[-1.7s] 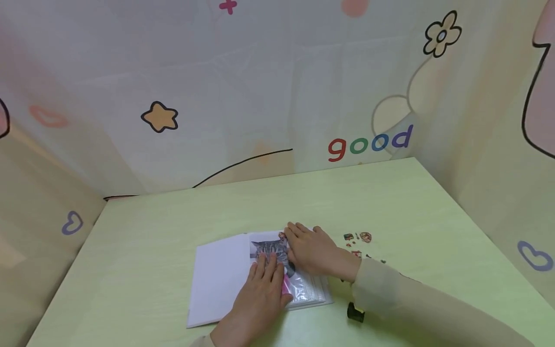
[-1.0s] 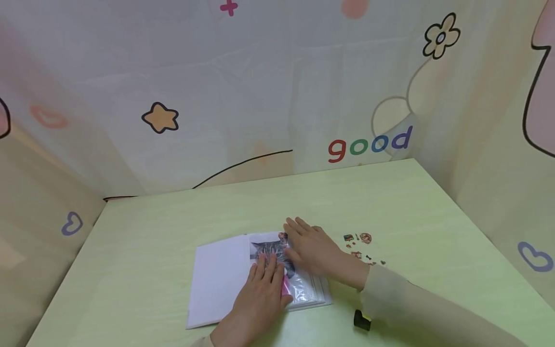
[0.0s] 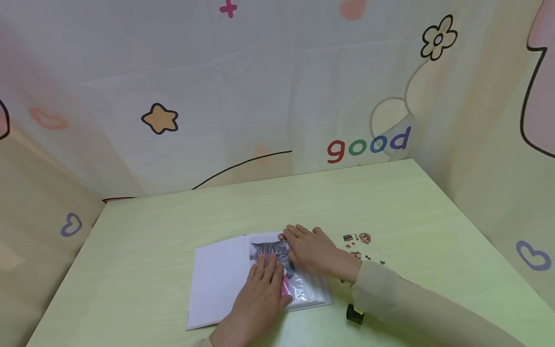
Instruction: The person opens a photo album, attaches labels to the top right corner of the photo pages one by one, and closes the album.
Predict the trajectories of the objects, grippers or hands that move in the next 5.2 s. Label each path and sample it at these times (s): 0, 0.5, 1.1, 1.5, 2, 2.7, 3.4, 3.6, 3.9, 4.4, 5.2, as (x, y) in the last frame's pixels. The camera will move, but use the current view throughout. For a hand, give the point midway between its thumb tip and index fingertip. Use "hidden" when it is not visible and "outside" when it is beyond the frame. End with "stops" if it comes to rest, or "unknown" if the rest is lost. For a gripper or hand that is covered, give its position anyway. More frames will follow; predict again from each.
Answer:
right hand: (288, 235) (288, 234) (285, 245) (289, 234) (288, 231) (289, 229) (284, 247) (284, 244) (287, 236) (289, 229) (293, 228)

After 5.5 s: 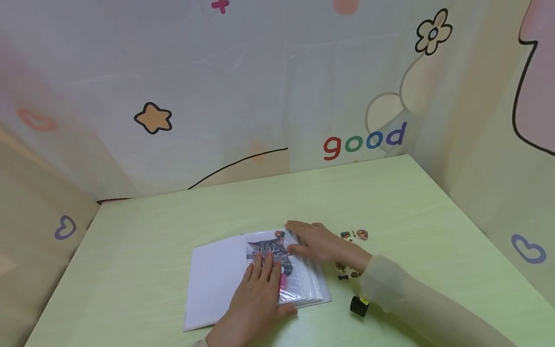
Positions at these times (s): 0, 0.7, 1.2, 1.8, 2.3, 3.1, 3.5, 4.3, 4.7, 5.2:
left hand: (290, 277) (289, 274) (292, 275) (286, 266) (262, 259) (220, 257) (212, 260) (208, 278) (216, 285) (220, 287)

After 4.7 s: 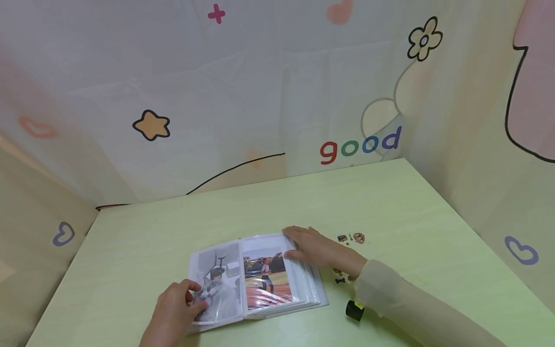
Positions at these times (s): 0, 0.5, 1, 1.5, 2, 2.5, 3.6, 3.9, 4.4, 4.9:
left hand: (213, 289) (217, 291) (216, 291) (218, 286) (230, 265) (246, 255) (285, 246) (294, 246) (308, 245) (322, 245)
right hand: (287, 238) (286, 237) (286, 237) (286, 237) (286, 235) (298, 225) (333, 222) (343, 223) (351, 225) (355, 229)

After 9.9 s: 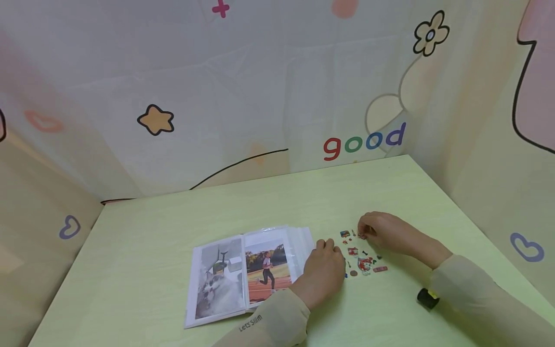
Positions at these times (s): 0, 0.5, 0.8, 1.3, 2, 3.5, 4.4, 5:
red shield-shaped cartoon sticker: (362, 235) (364, 236) (368, 234) (364, 237) (361, 242) (339, 230) (310, 233) (273, 232)
left hand: (335, 253) (335, 254) (335, 254) (336, 253) (343, 264) (290, 242) (244, 251) (232, 257)
right hand: (359, 232) (363, 232) (367, 229) (363, 234) (358, 237) (337, 224) (309, 227) (275, 227)

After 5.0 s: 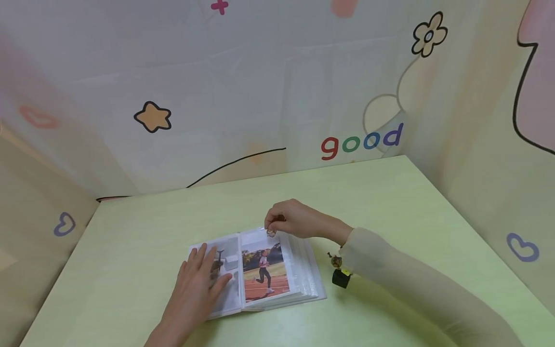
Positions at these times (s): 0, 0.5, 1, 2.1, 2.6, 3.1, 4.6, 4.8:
red shield-shaped cartoon sticker: (271, 231) (244, 232) (233, 238) (230, 243) (231, 242) (231, 242) hidden hidden
right hand: (272, 226) (247, 226) (236, 230) (233, 238) (236, 229) (239, 252) (236, 251) (235, 249)

